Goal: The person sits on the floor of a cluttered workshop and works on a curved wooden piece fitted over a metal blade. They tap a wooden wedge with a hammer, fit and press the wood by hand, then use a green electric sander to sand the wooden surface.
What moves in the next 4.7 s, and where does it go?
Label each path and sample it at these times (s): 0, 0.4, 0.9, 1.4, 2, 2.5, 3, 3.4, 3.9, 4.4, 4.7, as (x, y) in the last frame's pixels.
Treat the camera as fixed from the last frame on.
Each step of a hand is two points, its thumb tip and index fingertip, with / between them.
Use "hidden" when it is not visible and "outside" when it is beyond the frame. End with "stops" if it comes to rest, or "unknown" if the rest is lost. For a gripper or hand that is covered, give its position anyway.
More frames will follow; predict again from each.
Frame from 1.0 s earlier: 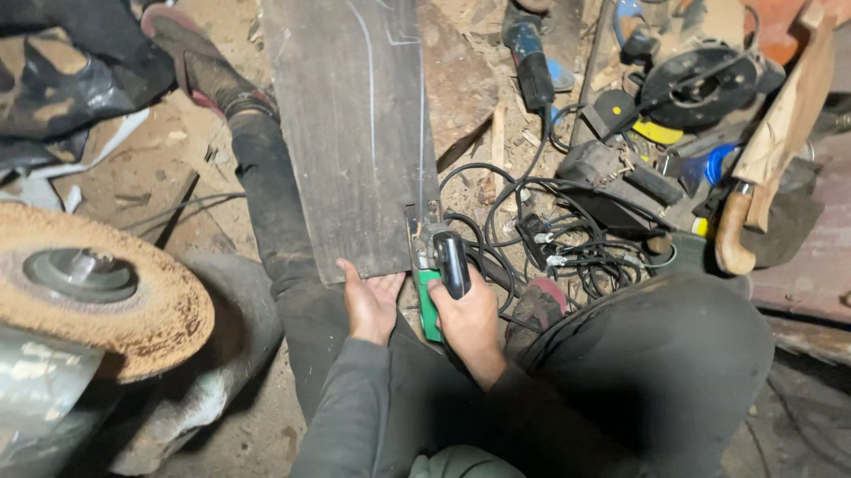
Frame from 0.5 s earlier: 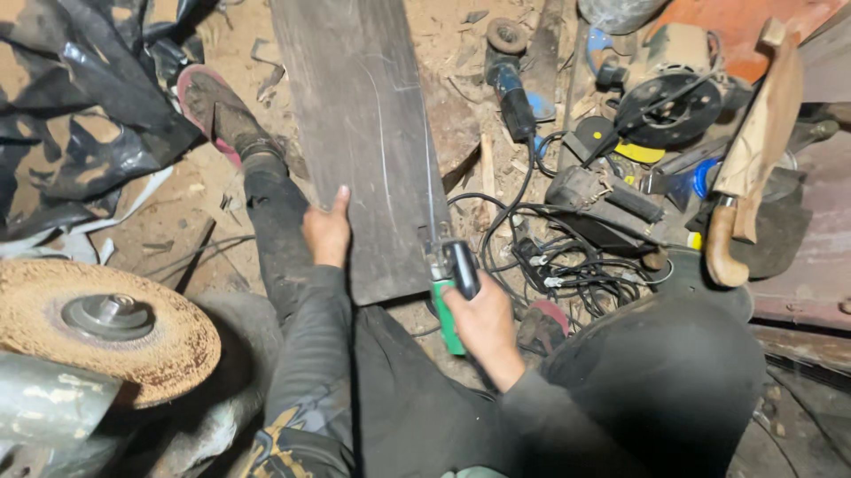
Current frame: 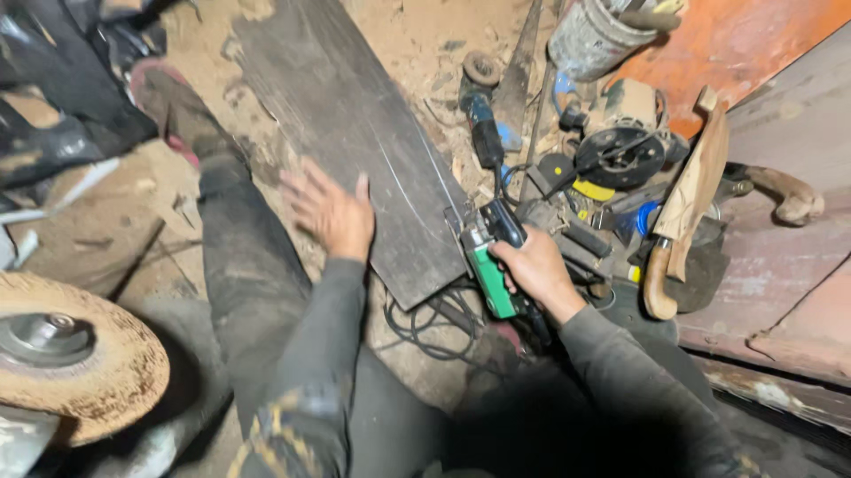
dark wooden plank: (359, 146) (381, 127) (389, 121) stops
green electric jigsaw: (493, 263) (507, 228) (509, 210) (510, 208) (506, 203) (504, 199) (504, 195) (504, 190) stops
left hand: (367, 182)/(304, 163) (387, 139)/(348, 114) (395, 118)/(368, 90) (400, 120)/(370, 91) (400, 120)/(370, 92) stops
right hand: (492, 246)/(500, 254) (508, 217)/(515, 224) (519, 191)/(520, 196) (520, 188)/(523, 199) (516, 183)/(520, 194) (515, 178)/(518, 188) (514, 174)/(517, 186) (513, 169)/(518, 180) (513, 168)/(518, 177) stops

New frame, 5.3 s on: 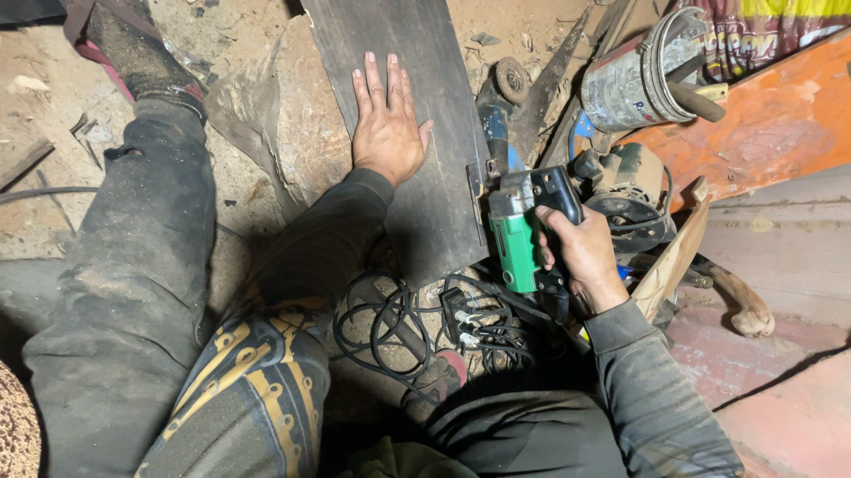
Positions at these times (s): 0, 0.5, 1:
dark wooden plank: (410, 106) (397, 97) (392, 73)
left hand: (427, 119)/(400, 68) (428, 118)/(400, 65) (384, 17)/outside

